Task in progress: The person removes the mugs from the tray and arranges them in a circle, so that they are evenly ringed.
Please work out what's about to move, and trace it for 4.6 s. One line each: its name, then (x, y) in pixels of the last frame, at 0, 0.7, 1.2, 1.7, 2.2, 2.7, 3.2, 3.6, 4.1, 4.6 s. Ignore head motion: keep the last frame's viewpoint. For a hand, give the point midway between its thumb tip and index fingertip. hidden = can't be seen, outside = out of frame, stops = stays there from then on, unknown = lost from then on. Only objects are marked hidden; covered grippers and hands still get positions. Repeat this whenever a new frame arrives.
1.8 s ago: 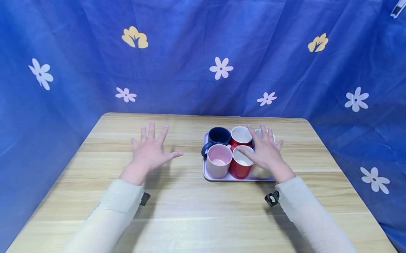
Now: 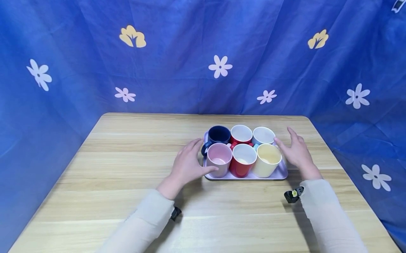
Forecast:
pink mug: (219, 160) (219, 160) (219, 160) (219, 159) (220, 157) (220, 151) (205, 137) (183, 128) (171, 130) (167, 129)
left hand: (200, 153) (206, 157) (209, 157) (209, 156) (209, 153) (209, 146) (194, 132) (172, 123) (159, 125) (154, 122)
right hand: (274, 132) (276, 144) (273, 153) (273, 157) stops

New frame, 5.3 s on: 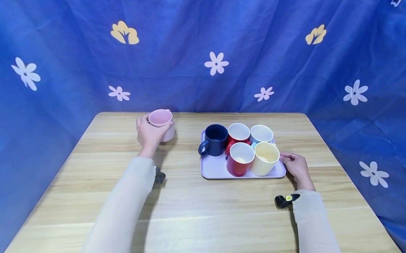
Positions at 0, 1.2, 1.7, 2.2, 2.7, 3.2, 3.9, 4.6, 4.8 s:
left hand: (150, 119) (146, 123) (144, 126) (163, 131) (187, 138) (211, 148) (229, 155) stops

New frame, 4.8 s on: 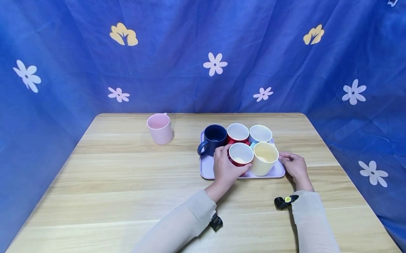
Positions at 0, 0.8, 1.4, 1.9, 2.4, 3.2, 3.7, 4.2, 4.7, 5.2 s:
red mug with white interior: (240, 159) (239, 145) (208, 126) (165, 120) (130, 118) (125, 133) (132, 137) (136, 138) stops
left hand: (230, 155) (229, 139) (198, 119) (153, 112) (116, 110) (110, 126) (116, 132) (121, 132) stops

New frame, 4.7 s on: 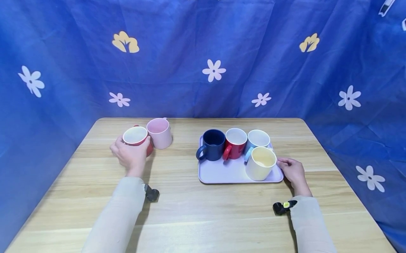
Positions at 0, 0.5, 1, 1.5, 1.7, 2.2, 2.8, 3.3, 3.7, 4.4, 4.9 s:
pale yellow mug: (261, 164) (261, 164) (261, 164) (261, 164) (261, 164) (261, 164) (261, 164) (261, 164) (262, 163) (262, 163) (266, 152)
left hand: (124, 136) (123, 135) (119, 125) (148, 118) (165, 120) (211, 135) (242, 153) (250, 159) (253, 160) (254, 159) (257, 148)

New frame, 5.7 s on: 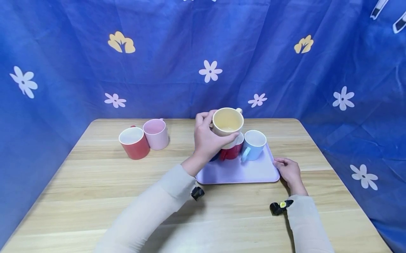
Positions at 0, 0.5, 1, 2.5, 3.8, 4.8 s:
pale yellow mug: (227, 127) (198, 121) (182, 129) (174, 142) stops
left hand: (219, 122) (187, 115) (172, 123) (164, 137) (168, 136) (188, 151)

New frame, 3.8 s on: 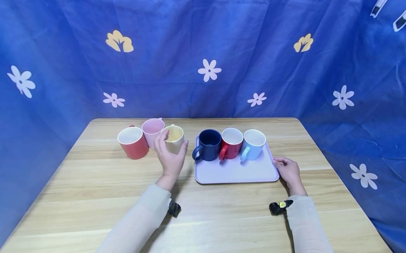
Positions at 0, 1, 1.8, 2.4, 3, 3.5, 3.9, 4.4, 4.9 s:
navy blue mug: (209, 145) (209, 145) (208, 145) (208, 150) (204, 156) (192, 163) (174, 174) (147, 176) (129, 175)
left hand: (167, 136) (187, 151) (188, 152) (185, 155) (179, 157) (164, 162) (146, 171) (117, 175) (99, 175)

